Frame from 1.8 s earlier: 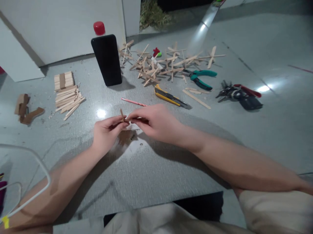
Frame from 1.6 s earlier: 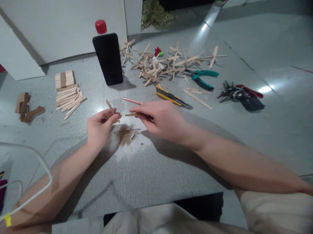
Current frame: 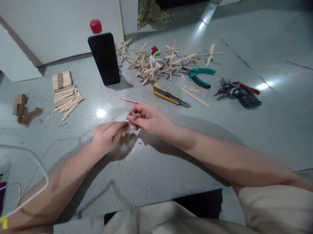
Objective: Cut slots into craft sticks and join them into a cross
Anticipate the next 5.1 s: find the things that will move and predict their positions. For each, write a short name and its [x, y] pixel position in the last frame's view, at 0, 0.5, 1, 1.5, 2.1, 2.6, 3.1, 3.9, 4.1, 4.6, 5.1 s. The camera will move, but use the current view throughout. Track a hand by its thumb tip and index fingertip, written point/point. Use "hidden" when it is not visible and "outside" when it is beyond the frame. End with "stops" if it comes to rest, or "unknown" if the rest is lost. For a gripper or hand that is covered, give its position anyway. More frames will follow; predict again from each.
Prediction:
wooden craft stick (short crosspiece): [127, 127] [127, 129] [127, 129] [127, 124] [119, 115] [119, 116] [120, 116] [121, 116] [116, 114] [119, 117] [120, 118]
slotted wooden craft stick: [136, 115] [135, 112] [136, 111] [136, 114] [131, 114] [130, 119] [130, 119] [130, 121] [128, 119] [136, 121] [138, 121]
left hand: [124, 128]/[128, 126] [123, 129]/[127, 128] [124, 129]/[124, 128] [124, 126]/[126, 125] [123, 121]/[123, 114] [122, 121]/[120, 116] [123, 122]/[120, 118] [123, 120]/[119, 116] [120, 118]/[116, 112] [122, 122]/[120, 117] [123, 123]/[123, 117]
right hand: [122, 119]/[129, 121] [122, 119]/[130, 121] [122, 119]/[130, 121] [124, 120]/[128, 120] [130, 114]/[131, 113] [128, 119]/[126, 122] [127, 121]/[125, 123] [129, 122]/[128, 127] [134, 122]/[123, 124] [128, 123]/[123, 124] [129, 123]/[123, 125]

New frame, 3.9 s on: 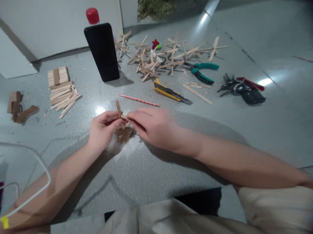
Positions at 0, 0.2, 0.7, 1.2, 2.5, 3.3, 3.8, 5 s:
wooden craft stick (short crosspiece): [120, 114] [115, 111] [119, 115] [119, 116] [119, 115] [129, 120] [129, 124] [131, 125]
slotted wooden craft stick: [130, 119] [128, 117] [137, 119] [138, 119] [141, 124] [141, 114] [141, 115] [144, 113]
left hand: [122, 118]/[119, 113] [120, 116]/[115, 110] [122, 120]/[120, 115] [123, 122]/[122, 114] [122, 121]/[122, 113] [129, 126]/[130, 122] [125, 129]/[130, 127] unknown
right hand: [129, 121]/[128, 125] [134, 120]/[123, 122] [127, 121]/[123, 123] [129, 121]/[123, 123] [130, 124]/[126, 126] [127, 117]/[128, 118] [128, 119]/[129, 121] [130, 120]/[130, 121]

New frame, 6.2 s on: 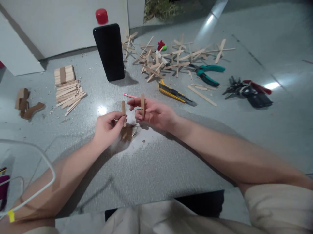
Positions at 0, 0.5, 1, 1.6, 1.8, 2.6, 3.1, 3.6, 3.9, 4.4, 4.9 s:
wooden craft stick (short crosspiece): [124, 114] [129, 112] [126, 110] [120, 108] [122, 108] [126, 115] [128, 119] [133, 113] [133, 115] [131, 111] [136, 117]
slotted wooden craft stick: [143, 106] [133, 101] [135, 100] [131, 110] [132, 110] [130, 116] [128, 120] [135, 111] stops
left hand: [124, 117]/[126, 120] [124, 119]/[126, 122] [124, 117]/[125, 119] [120, 113]/[125, 105] [123, 113]/[128, 106] [130, 121]/[134, 114] [131, 123]/[137, 118] [111, 105]/[110, 101] [78, 102]/[78, 100] [81, 101]/[76, 96] [81, 101]/[75, 98]
right hand: [145, 114]/[129, 103] [135, 109]/[127, 103] [135, 106]/[136, 103] [135, 112]/[139, 116] [135, 111]/[139, 116] [133, 119]/[136, 124] [132, 123]/[134, 126] [136, 112]/[137, 116] [136, 113]/[136, 116] [136, 112]/[137, 113] [139, 111]/[138, 113]

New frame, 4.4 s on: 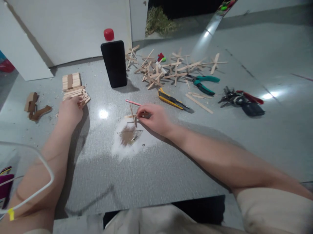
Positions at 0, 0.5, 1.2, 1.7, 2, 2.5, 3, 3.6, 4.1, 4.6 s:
wooden craft stick (short crosspiece): [133, 116] [137, 121] [135, 118] [135, 115] [134, 120] [132, 120] [123, 116] [113, 111] [123, 111] [123, 110]
slotted wooden craft stick: [136, 116] [136, 116] [137, 116] [137, 114] [137, 118] [134, 120] [125, 115] [114, 110] [125, 111] [125, 111]
plain wooden craft stick: hidden hidden [119, 121] hidden hidden hidden hidden hidden hidden [127, 123]
left hand: [86, 105]/[81, 100] [86, 105]/[80, 102] [119, 122]/[118, 125] [107, 109]/[105, 114] [109, 110]/[106, 115] [105, 105]/[103, 109] [86, 97]/[87, 102] [79, 93]/[81, 98] [99, 102]/[99, 98] [125, 118]/[123, 116]
right hand: [138, 117]/[138, 118] [140, 116]/[139, 118] [140, 118]/[137, 120] [137, 112]/[137, 116] [137, 117]/[136, 121] [135, 120]/[134, 124] unknown

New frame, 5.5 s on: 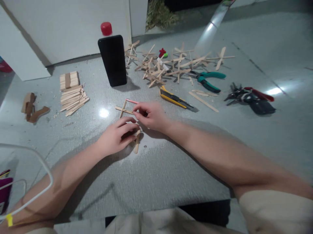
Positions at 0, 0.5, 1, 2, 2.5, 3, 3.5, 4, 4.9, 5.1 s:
pink pencil: [139, 104] [139, 104] [139, 104] [145, 99] [141, 134] [153, 144] [162, 153] [161, 138] [159, 142] [159, 141]
thin metal needle: [135, 132] [135, 132] [135, 132] [135, 132] [135, 132] [135, 132] [145, 151] [146, 141] [144, 143] [144, 143]
left hand: [136, 137]/[139, 131] [124, 141]/[122, 132] [118, 139]/[120, 139] [134, 134]/[135, 130] [135, 137]/[137, 136] [139, 144]/[137, 147] [138, 149]/[137, 148] [139, 147]/[140, 141] [139, 145]/[137, 142] [138, 143]/[138, 141]
right hand: [133, 113]/[133, 116] [134, 141]/[139, 134] [134, 124]/[133, 119] [144, 100]/[140, 102] [139, 126]/[144, 129] unknown

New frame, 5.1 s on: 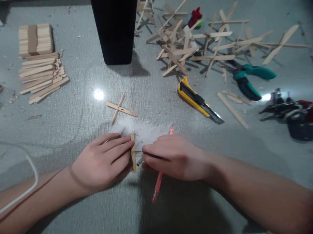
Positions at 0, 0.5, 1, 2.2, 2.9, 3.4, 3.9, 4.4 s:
pink pencil: [163, 164] [163, 164] [164, 164] [164, 163] [180, 184] [190, 146] [191, 151] [190, 153]
left hand: [133, 161]/[133, 154] [137, 166]/[129, 158] [137, 165]/[131, 156] [134, 169]/[135, 158] [137, 166]/[136, 160] stops
right hand: [145, 155]/[153, 163] [145, 155]/[152, 164] [145, 154]/[153, 164] [145, 154]/[153, 163] [151, 175]/[151, 170] [147, 150]/[157, 153] [148, 152]/[159, 157] [148, 152]/[158, 156]

